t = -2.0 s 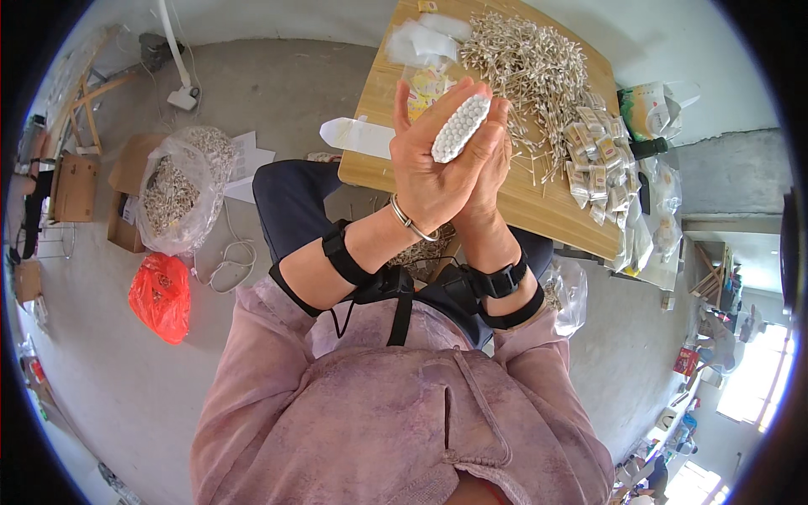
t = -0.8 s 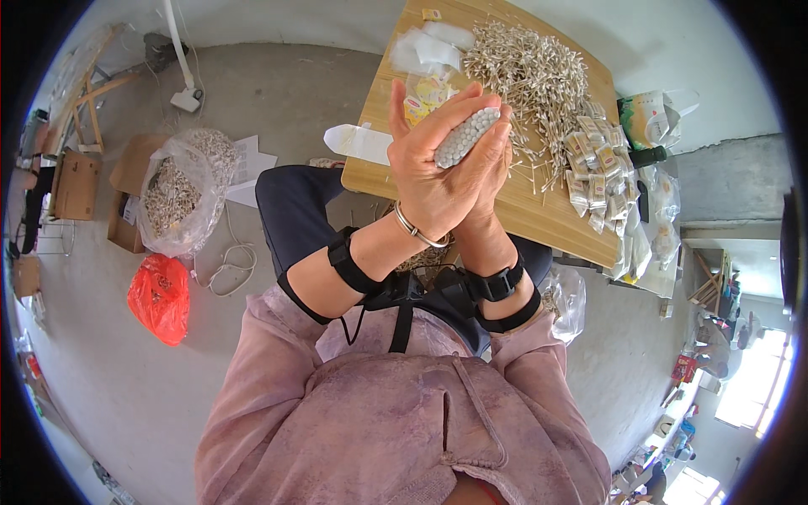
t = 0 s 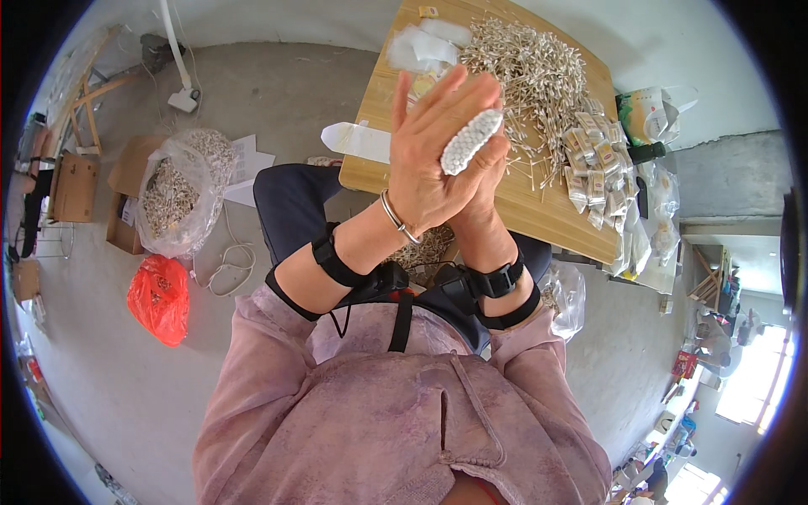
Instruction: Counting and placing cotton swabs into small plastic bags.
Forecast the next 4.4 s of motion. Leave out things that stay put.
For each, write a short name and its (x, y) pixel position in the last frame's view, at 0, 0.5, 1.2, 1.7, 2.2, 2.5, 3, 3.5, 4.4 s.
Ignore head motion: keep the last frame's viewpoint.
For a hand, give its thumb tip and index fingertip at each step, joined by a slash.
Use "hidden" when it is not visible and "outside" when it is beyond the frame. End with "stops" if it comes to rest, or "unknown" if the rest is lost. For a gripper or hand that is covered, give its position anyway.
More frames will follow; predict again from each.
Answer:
small clear plastic bag of cotton swabs: (470, 141) (462, 128) (426, 137) (426, 135) (423, 118) (416, 124) (391, 157) (388, 168) (385, 168)
left hand: (507, 148)/(499, 99) (495, 138)/(473, 93) (395, 91)/(419, 119) (394, 90)/(417, 119) (374, 90)/(401, 104) (401, 115)/(404, 100) (392, 166)/(391, 149) (388, 177)/(390, 161) (387, 172)/(391, 158)
right hand: (495, 101)/(461, 108) (513, 103)/(477, 110) (448, 98)/(453, 125) (438, 107)/(452, 123) (429, 120)/(440, 101) (431, 118)/(431, 109) (402, 164)/(400, 148) (402, 171)/(398, 158) (404, 168)/(397, 155)

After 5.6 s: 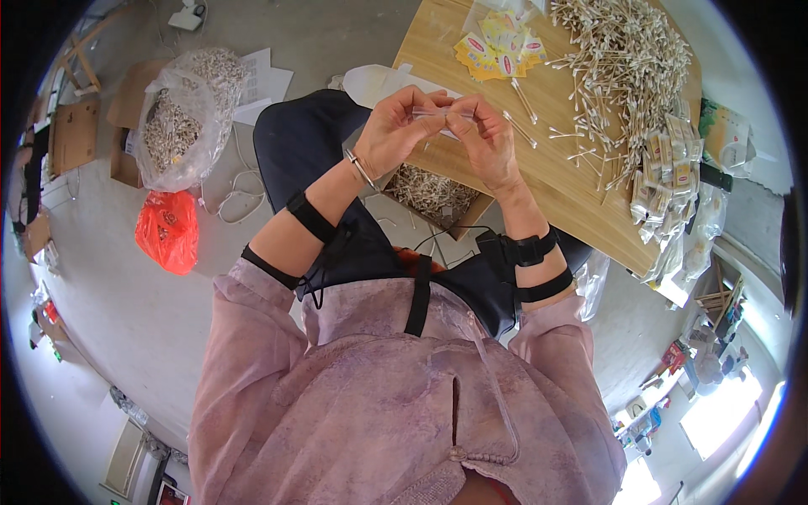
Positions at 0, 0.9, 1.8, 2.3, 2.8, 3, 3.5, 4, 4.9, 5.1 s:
small clear plastic bag of cotton swabs: (437, 120) (441, 121) (443, 111) (446, 99) (442, 95) (444, 95) (435, 99) (442, 95) stops
left hand: (444, 123)/(439, 116) (439, 122)/(438, 119) (440, 111)/(441, 103) (427, 104)/(437, 100) (422, 112)/(438, 101) (425, 109)/(440, 98) (433, 105)/(437, 89) (440, 94)/(438, 91) (442, 93)/(442, 85) (441, 97)/(442, 85)
right hand: (449, 121)/(449, 116) (447, 126)/(448, 123) (453, 119)/(453, 102) (460, 109)/(457, 97) (460, 109)/(452, 96) (461, 106)/(454, 93) (456, 107)/(453, 90) (448, 99)/(447, 95) (449, 97)/(447, 93) (454, 103)/(449, 92)

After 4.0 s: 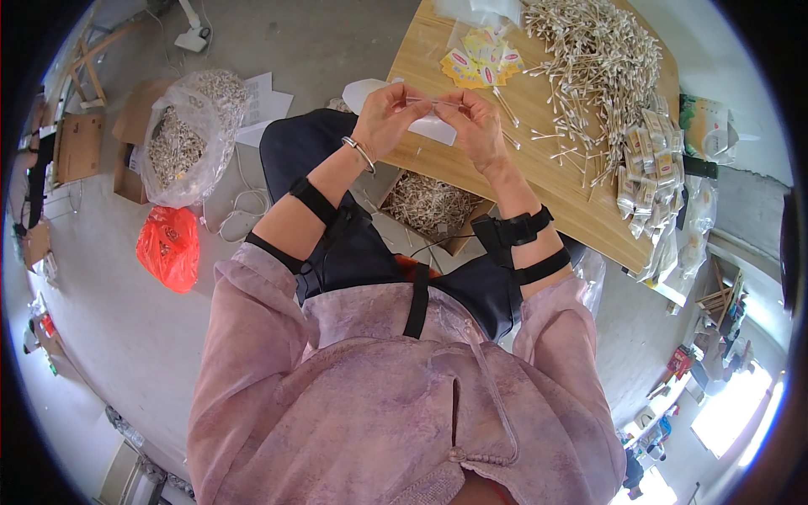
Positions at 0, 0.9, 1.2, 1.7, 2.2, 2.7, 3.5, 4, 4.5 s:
left hand: (429, 105)/(426, 104) (430, 104)/(430, 97) (429, 107)/(430, 97) (427, 108)/(428, 105) (424, 106)/(427, 101) (410, 113)/(424, 107) (414, 112)/(428, 103) (417, 120)/(427, 108) (417, 119)/(426, 108)
right hand: (436, 110)/(435, 106) (436, 107)/(435, 105) (441, 112)/(437, 103) (443, 112)/(437, 105) (439, 111)/(436, 103) (449, 116)/(439, 104) stops

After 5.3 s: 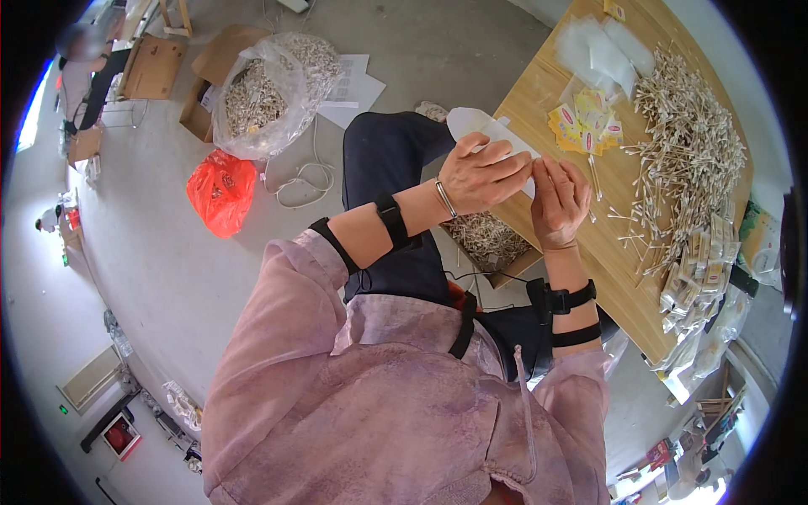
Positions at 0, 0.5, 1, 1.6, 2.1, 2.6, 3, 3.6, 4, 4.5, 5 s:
small clear plastic bag of cotton swabs: hidden hidden (514, 177) (515, 168) (519, 165) (514, 163) (521, 155) (523, 161) (527, 158) stops
left hand: (515, 178)/(522, 172) (512, 178)/(522, 173) (501, 178)/(513, 169) (511, 171)/(516, 161) (515, 161)/(519, 159) (511, 151)/(521, 153) (514, 167)/(521, 159) (506, 171)/(521, 166) (505, 167)/(521, 161) (513, 162)/(525, 157) (507, 158)/(524, 151)
right hand: (539, 177)/(538, 162) (539, 180)/(538, 164) (528, 180)/(526, 167) (524, 177)/(529, 167) (525, 166)/(524, 163) (524, 166)/(524, 164) (527, 172)/(531, 163) (532, 177)/(533, 170) (536, 171)/(535, 162) stops

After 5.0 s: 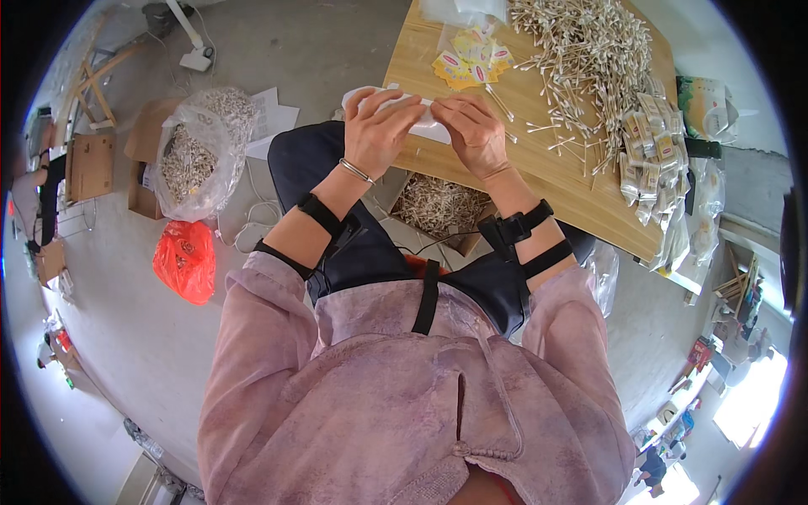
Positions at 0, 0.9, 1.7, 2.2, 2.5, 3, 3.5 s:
left hand: (409, 120)/(420, 107) (419, 116)/(419, 111) (418, 112)/(421, 106) (426, 129)/(422, 111) (425, 125)/(425, 117) (421, 120)/(423, 119) (415, 121)/(424, 118)
right hand: (445, 120)/(437, 109) (427, 116)/(427, 113) (428, 115)/(427, 112) (430, 118)/(433, 113) (430, 124)/(431, 122) stops

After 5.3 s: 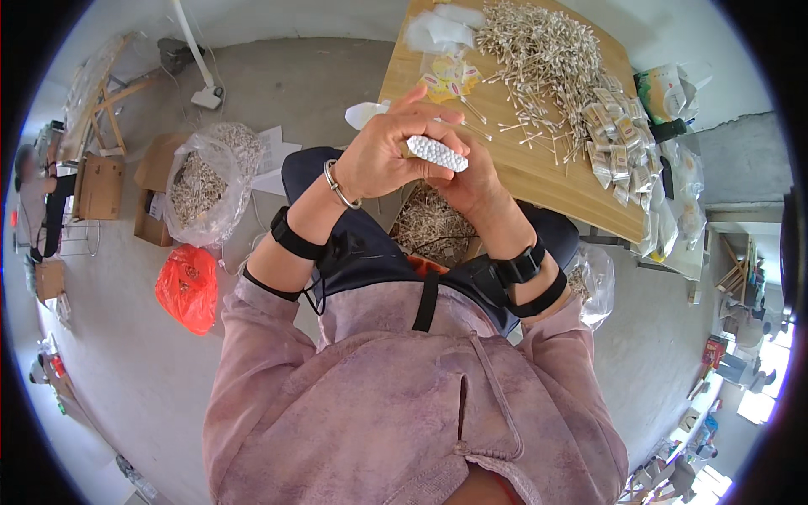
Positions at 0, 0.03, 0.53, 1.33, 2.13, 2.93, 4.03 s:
small clear plastic bag of cotton swabs: (437, 153) (436, 152) (428, 151) (440, 122) (448, 88) (444, 100) (441, 119)
left hand: (451, 181)/(456, 154) (451, 180)/(456, 153) (445, 181)/(454, 145) (488, 130)/(429, 66) (455, 86)/(441, 49) (478, 106)/(447, 46) (467, 105)/(449, 67)
right hand: (445, 125)/(418, 124) (445, 125)/(418, 124) (449, 121)/(420, 121) (459, 103)/(449, 101) (492, 94)/(482, 101) (479, 90)/(444, 77) (468, 99)/(433, 87)

